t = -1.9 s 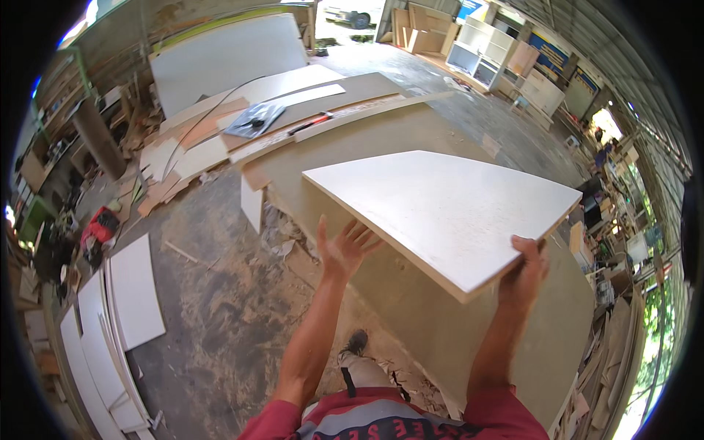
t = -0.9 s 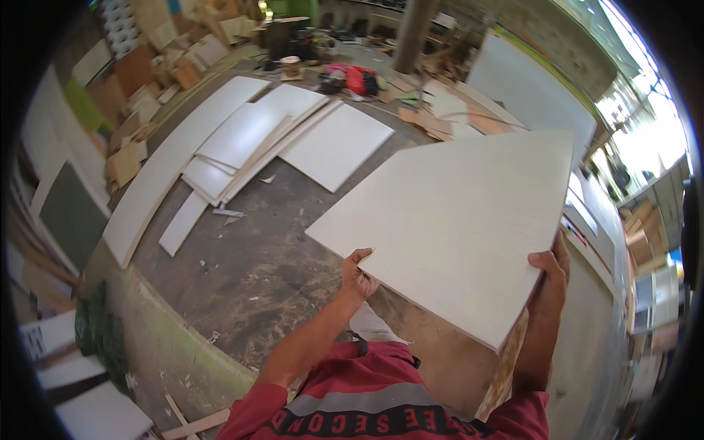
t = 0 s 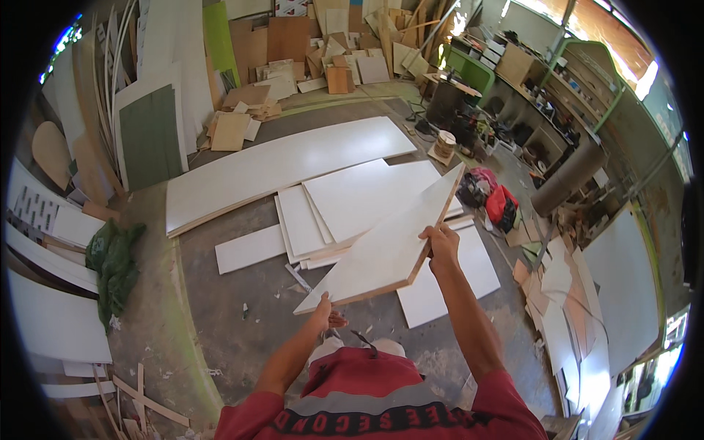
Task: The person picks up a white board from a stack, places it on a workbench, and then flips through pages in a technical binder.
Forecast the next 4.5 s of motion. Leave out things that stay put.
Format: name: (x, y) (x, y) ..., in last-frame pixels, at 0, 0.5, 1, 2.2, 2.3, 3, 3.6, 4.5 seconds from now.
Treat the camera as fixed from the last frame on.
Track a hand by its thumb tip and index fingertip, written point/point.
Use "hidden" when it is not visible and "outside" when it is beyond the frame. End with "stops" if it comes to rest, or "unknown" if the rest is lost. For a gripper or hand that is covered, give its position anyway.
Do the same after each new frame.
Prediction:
smaller white laminated board: (391, 244) (345, 184) (328, 163) (358, 190) (377, 202) stops
left hand: (326, 292)/(339, 309) (244, 344)/(247, 350) (337, 379)/(348, 379) (275, 306)/(278, 314) (275, 308)/(279, 315) (308, 249)/(305, 251) (415, 332)/(411, 331) (504, 382)/(499, 380)
right hand: (424, 230)/(426, 223) (368, 144)/(366, 140) (349, 132)/(345, 124) (398, 167)/(400, 158) (396, 174)/(398, 166) (395, 391)/(391, 392) outside/(357, 439) outside

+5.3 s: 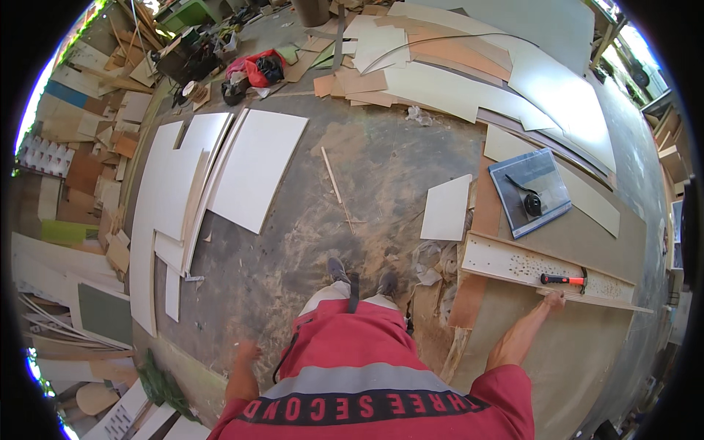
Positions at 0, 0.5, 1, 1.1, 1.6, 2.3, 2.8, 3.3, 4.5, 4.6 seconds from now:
large white laminated board: (259, 167) (259, 167) (259, 167) (259, 167) (259, 167) (259, 167) (244, 216) (246, 198) (242, 95) (243, 91)
long wooden guide strip: (594, 300) (555, 289) (568, 288) stops
left hand: (251, 341)/(251, 343) (249, 290)/(249, 288) (219, 310)/(223, 311) (215, 307)/(219, 309) (188, 260)/(193, 261) (209, 222)/(211, 224) (209, 219)/(210, 225) (212, 223)/(216, 225) (192, 91)/(192, 94) (191, 87)/(192, 91)
right hand: (559, 288)/(554, 291) (507, 272)/(505, 280) (475, 265)/(483, 266) (426, 244)/(433, 241) (266, 219)/(265, 224) (263, 239)/(275, 245) (262, 234)/(269, 239) (253, 213)/(261, 223) (201, 80)/(218, 87) (205, 77)/(223, 85)

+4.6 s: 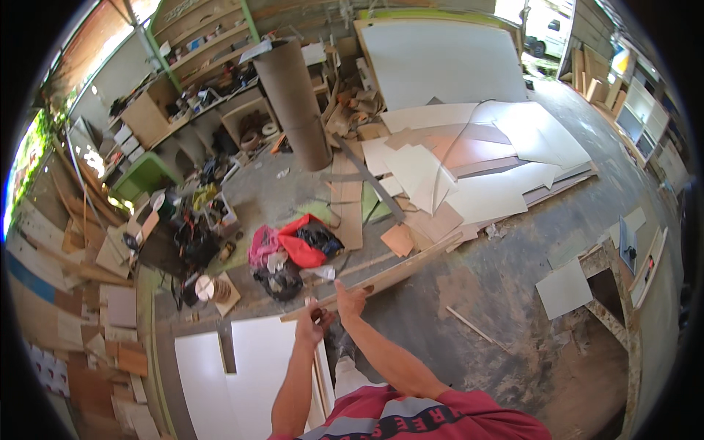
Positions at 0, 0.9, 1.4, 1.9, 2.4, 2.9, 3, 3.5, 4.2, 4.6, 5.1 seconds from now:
large white laminated board: (376, 282) (447, 292) (627, 374) hidden hidden (635, 408) (635, 397) (637, 371) (641, 360) (648, 360) (648, 361)
left hand: (315, 304)/(320, 309) (345, 285)/(354, 300) (500, 314)/(508, 310) (588, 387)/(586, 391) (601, 412)/(598, 415) (606, 404)/(603, 404) (609, 397)/(606, 396) (612, 377)/(608, 375) (613, 374)/(606, 376) (623, 297)/(624, 291) (603, 307)/(606, 304)
right hand: (337, 282)/(370, 286) (484, 332)/(492, 322) unknown

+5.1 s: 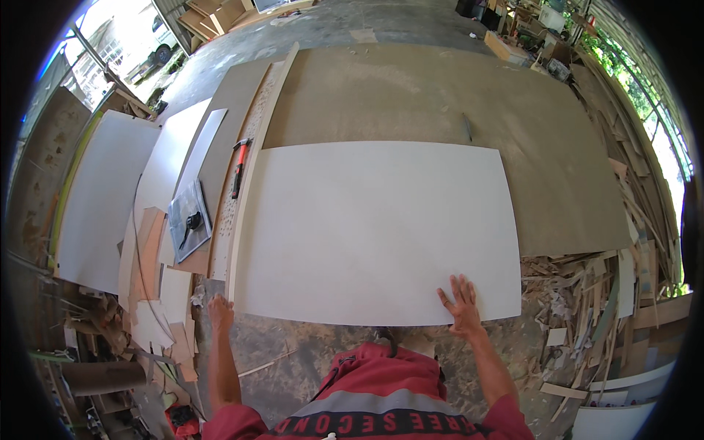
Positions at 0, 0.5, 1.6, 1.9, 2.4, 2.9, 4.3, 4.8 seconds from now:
large white laminated board: (380, 229) (378, 229) (380, 227) (378, 221) (379, 211) (378, 201) (382, 168) (373, 170)
long wooden guide strip: (255, 154) (253, 160) (253, 160) (253, 160) (253, 160) (253, 160) (268, 113) (257, 125)
left hand: (229, 305)/(224, 303) (260, 267)/(245, 256) unknown
right hand: (455, 321)/(438, 290) (448, 325)/(438, 289) (431, 333)/(420, 301) (432, 326)/(421, 295) (433, 315)/(420, 282) (433, 300)/(420, 268) (429, 255)/(415, 220) (424, 253)/(409, 216)

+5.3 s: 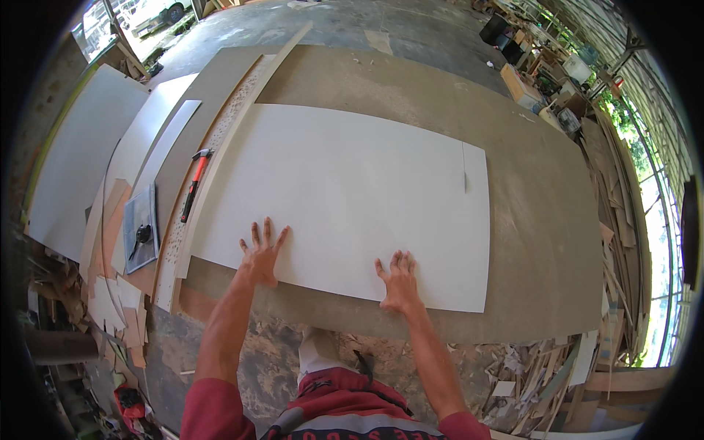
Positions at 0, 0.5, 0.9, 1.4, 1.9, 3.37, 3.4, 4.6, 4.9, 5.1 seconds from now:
large white laminated board: (347, 200) (351, 175) (354, 161) (359, 139) (366, 131) (371, 117) (372, 115) (384, 95) stops
long wooden guide strip: (233, 126) (245, 110) (252, 101) (266, 85) (274, 75) (289, 58) (290, 57) (304, 54) stops
left hand: (269, 282)/(286, 228) (275, 252)/(295, 199) (280, 234)/(300, 183) (287, 201)/(309, 154) (289, 188)/(312, 144) (295, 166)/(317, 125) (296, 164)/(317, 124) (285, 183)/(282, 158) (242, 299)/(226, 278) (267, 341)/(247, 322)
right hand: (388, 301)/(378, 260) (396, 273)/(385, 231) (398, 257)/(388, 214) (405, 224)/(393, 184) (409, 209)/(395, 171) (412, 186)/(396, 151) (412, 185)/(396, 150) (479, 283)/(486, 276) (483, 228)/(492, 210) (475, 214)/(480, 192)

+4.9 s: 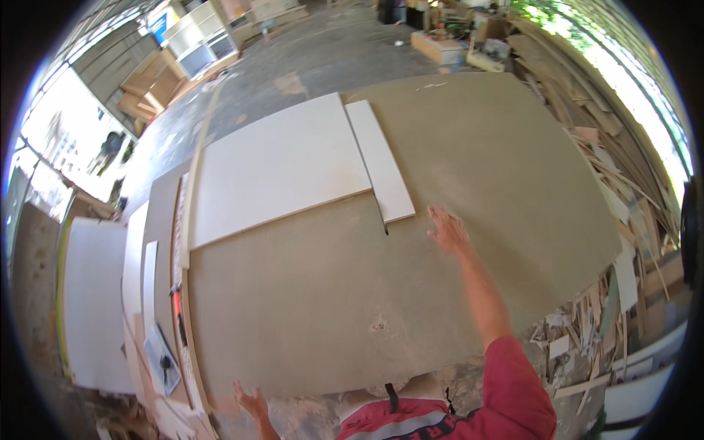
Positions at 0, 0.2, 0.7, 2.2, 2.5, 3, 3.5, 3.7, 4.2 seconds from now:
narrow white offcut strip: (381, 159) (381, 159) (386, 147) (608, 279) (617, 248) (610, 195) stops
left hand: (256, 389)/(237, 378) (289, 413)/(268, 404) (312, 401)/(291, 397) (425, 433)/(423, 434) (452, 393)/(446, 393) (494, 408)/(487, 409) (509, 426)/(505, 425) (503, 422)/(500, 421) (453, 433)/(449, 431)
right hand: (431, 234)/(431, 210) (416, 225)/(409, 201) (420, 191)/(428, 171) (595, 338)/(611, 326) (613, 299)/(627, 289) (588, 261)/(581, 265) (589, 251)/(581, 251) (584, 262)/(578, 263) (592, 269)/(588, 269)

